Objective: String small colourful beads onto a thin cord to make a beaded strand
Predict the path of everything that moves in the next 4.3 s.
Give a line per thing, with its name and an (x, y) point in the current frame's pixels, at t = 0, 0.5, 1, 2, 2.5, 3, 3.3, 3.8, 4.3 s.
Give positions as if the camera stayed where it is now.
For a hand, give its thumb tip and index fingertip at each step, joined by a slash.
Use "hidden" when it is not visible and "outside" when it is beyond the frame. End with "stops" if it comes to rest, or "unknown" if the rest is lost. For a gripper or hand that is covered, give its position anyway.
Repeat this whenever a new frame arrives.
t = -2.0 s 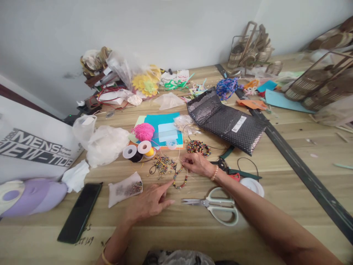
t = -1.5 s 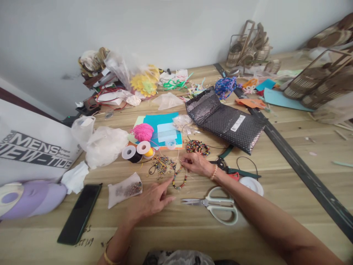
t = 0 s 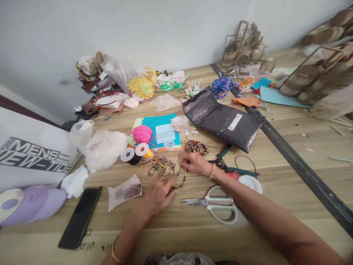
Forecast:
left hand: (176, 190)/(177, 178) (178, 187)/(179, 179) (178, 186)/(183, 178) (181, 184)/(184, 174) (181, 184)/(184, 174) (181, 184)/(184, 175) (182, 184)/(185, 175) (176, 171)/(178, 168) (179, 170)/(179, 168)

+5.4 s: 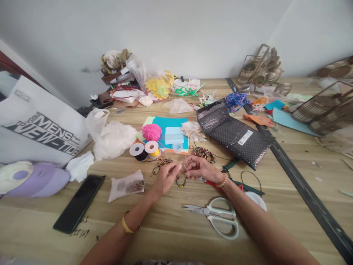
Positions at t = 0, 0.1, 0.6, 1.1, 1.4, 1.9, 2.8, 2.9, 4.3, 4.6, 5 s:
left hand: (181, 167)/(181, 175) (184, 170)/(181, 179) (181, 173)/(179, 179) (169, 166)/(171, 166) (171, 170)/(175, 170) (170, 168)/(174, 169) (166, 168)/(170, 169) (166, 168)/(170, 169) (172, 170)/(173, 170) (172, 170)/(173, 172) (172, 171)/(174, 173)
right hand: (186, 176)/(185, 168) (184, 179)/(182, 167) (179, 179)/(181, 177) (182, 170)/(184, 170) (183, 168)/(185, 169) (185, 162)/(187, 165) (187, 160)/(189, 164) stops

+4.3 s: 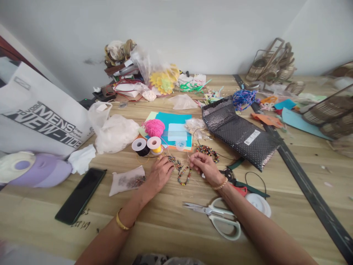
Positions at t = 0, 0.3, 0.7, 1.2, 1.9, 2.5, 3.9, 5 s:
left hand: (174, 167)/(175, 167) (174, 167)/(175, 169) (175, 168)/(176, 170) (176, 166)/(177, 166) (178, 169)/(178, 168) (180, 171)/(179, 170) (181, 172)/(180, 170) (184, 174)/(179, 174)
right hand: (190, 159)/(192, 162) (190, 159)/(192, 161) (190, 158)/(192, 161) (187, 163)/(189, 167) (185, 172)/(186, 174) (184, 172)/(186, 175) stops

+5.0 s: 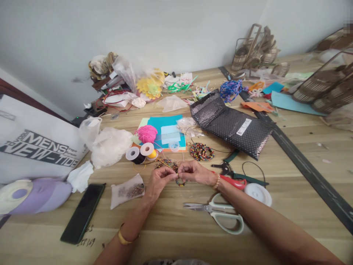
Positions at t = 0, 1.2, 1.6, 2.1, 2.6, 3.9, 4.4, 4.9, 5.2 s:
left hand: (179, 176)/(175, 177) (171, 171)/(170, 173) (166, 176)/(169, 177) (166, 177)/(169, 180) (173, 176)/(173, 177) (176, 176)/(175, 175) stops
right hand: (177, 177)/(180, 178) (177, 174)/(180, 175) (178, 172)/(182, 174) (179, 168)/(183, 169) (186, 161)/(189, 163) (176, 177)/(181, 179) stops

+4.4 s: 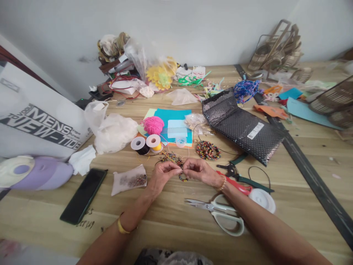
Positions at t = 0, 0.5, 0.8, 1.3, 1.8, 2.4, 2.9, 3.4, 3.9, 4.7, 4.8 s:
left hand: (182, 171)/(180, 171) (182, 170)/(180, 171) (182, 171)/(180, 171) (183, 172)/(181, 172) (182, 171)/(182, 171) (181, 171)/(182, 172) (179, 170)/(179, 172) (179, 169)/(179, 172) (178, 169)/(179, 171) (171, 169)/(174, 169) (171, 168)/(174, 169)
right hand: (183, 172)/(186, 174) (183, 173)/(186, 175) (183, 173)/(186, 175) (183, 173)/(186, 175) (183, 173)/(185, 174) (182, 173)/(185, 174) (183, 175)/(185, 173) (182, 175)/(181, 170) (180, 172)/(181, 172) (189, 163)/(192, 166) (190, 163)/(192, 165)

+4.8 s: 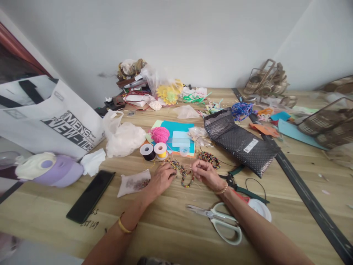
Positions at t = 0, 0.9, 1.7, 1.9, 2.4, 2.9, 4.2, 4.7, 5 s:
left hand: (175, 175)/(178, 176) (180, 175)/(181, 176) (183, 174)/(182, 173) (183, 174)/(182, 173) (185, 175)/(183, 175) (185, 176)/(184, 176) (184, 174)/(182, 177) (184, 174)/(185, 177) (184, 175)/(182, 180)
right hand: (193, 169)/(195, 172) (197, 165)/(198, 167) (187, 177)/(186, 179) stops

